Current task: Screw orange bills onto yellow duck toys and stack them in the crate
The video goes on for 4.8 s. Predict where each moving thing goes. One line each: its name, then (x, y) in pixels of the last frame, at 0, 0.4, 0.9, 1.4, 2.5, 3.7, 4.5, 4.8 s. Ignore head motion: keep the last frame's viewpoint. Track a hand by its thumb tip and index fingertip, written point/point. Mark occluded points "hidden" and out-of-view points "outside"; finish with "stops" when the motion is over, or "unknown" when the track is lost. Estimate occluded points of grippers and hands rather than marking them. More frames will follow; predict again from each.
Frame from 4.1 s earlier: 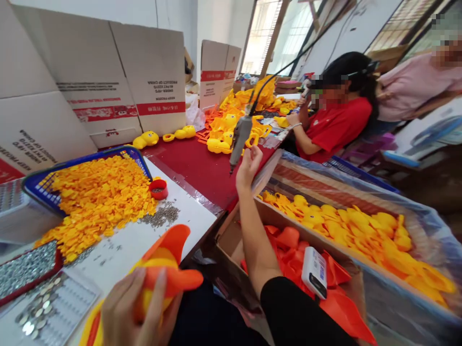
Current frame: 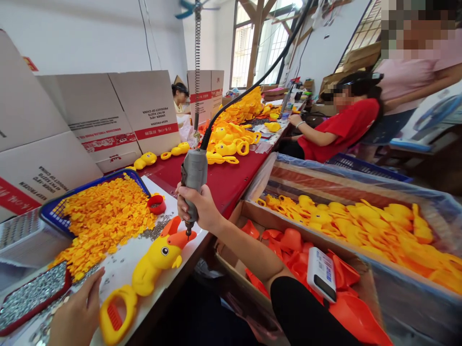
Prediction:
yellow duck toy with orange bill: (150, 269) (150, 269) (150, 269) (150, 269) (156, 259) (159, 264) (148, 269) (148, 269)
grey electric screwdriver: (193, 183) (192, 186) (200, 201) (209, 213) (168, 190) (143, 197) (174, 199) (180, 201)
left hand: (98, 285)/(105, 272) (94, 288)/(90, 286) (181, 288)/(175, 292) (185, 293)/(180, 292) (180, 244)/(157, 235) (182, 246)/(160, 238) (106, 280)/(111, 288) (105, 278)/(109, 275)
right hand: (175, 188)/(182, 195) (173, 191)/(181, 199) (188, 210)/(183, 223) (201, 218)/(190, 234) (147, 200)/(158, 208) (128, 214)/(138, 216) (152, 205)/(159, 211) (161, 204)/(167, 212)

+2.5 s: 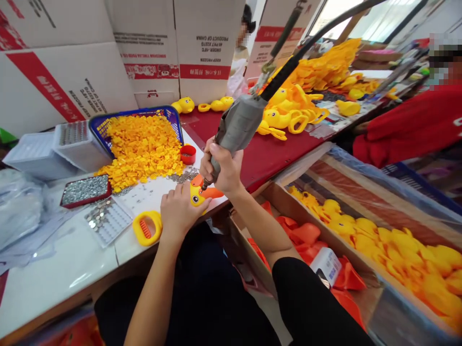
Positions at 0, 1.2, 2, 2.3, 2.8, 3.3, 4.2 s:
grey electric screwdriver: (232, 136) (202, 135) (236, 148) (241, 153) (256, 169) (257, 175) (278, 174)
left hand: (207, 198)/(187, 183) (209, 199)/(189, 186) (139, 202)/(142, 209) (139, 200)/(141, 199) (193, 231)/(190, 226) (192, 233)/(193, 232) (203, 232)/(197, 227)
right hand: (209, 139)/(209, 154) (183, 149)/(187, 156) (214, 147)/(211, 158) (222, 148)/(219, 162) (245, 173)/(221, 176) (246, 174)/(223, 179) (249, 173)/(235, 187)

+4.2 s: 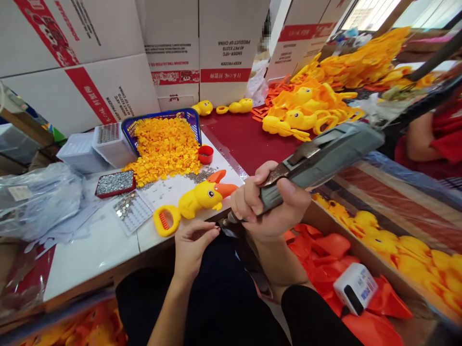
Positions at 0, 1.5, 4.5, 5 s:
grey electric screwdriver: (307, 168) (216, 131) hidden hidden
left hand: (220, 228)/(214, 224) (219, 197)/(204, 181) (166, 196)/(163, 194) (105, 151)/(105, 151)
right hand: (275, 167)/(259, 182) (192, 146)/(203, 156) unknown

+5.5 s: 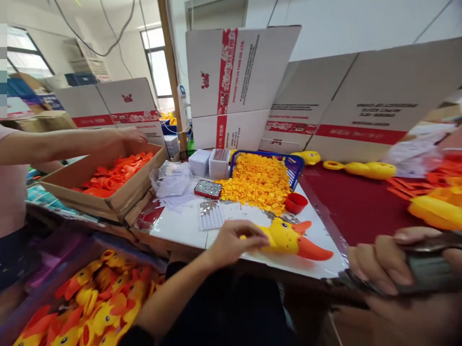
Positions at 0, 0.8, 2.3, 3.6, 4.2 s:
yellow duck toy with orange bill: (277, 238) (277, 238) (272, 247) (268, 246) (267, 244)
grey electric screwdriver: (419, 269) outside (409, 204) (352, 192) (359, 197)
left hand: (277, 242)/(266, 240) (325, 312)/(320, 306) (299, 259)/(283, 226) (299, 262)/(283, 225) (303, 259)/(282, 223)
right hand: (431, 240)/(400, 240) outside/(446, 268) (372, 193)/(354, 210) (316, 199)/(311, 202) (322, 207)/(312, 204)

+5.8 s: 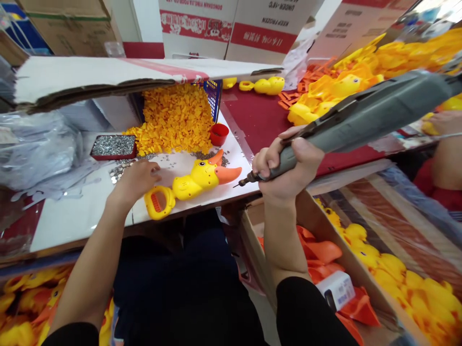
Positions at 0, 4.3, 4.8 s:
grey electric screwdriver: (343, 127) (337, 111) (337, 111)
flattened white cardboard box with red stripe: (141, 75) outside outside
left hand: (158, 174)/(159, 172) outside unknown
right hand: (302, 125)/(282, 139) (280, 141)/(294, 136) (276, 140)/(291, 134)

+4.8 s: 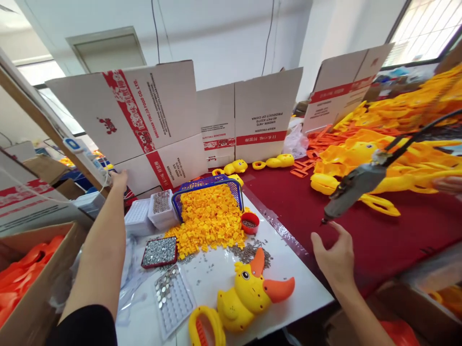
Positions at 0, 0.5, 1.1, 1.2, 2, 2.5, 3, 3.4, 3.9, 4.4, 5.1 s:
grey electric screwdriver: (352, 191) (352, 191) (352, 191) (380, 192) (403, 245) (420, 280) outside outside outside (400, 235) (332, 218)
flattened white cardboard box with red stripe: (150, 127) (142, 134) stops
right hand: (312, 230)/(326, 220) (315, 228)/(338, 221) (382, 228)/(394, 213) (403, 218)/(382, 204) (449, 331)/(361, 283) outside unknown

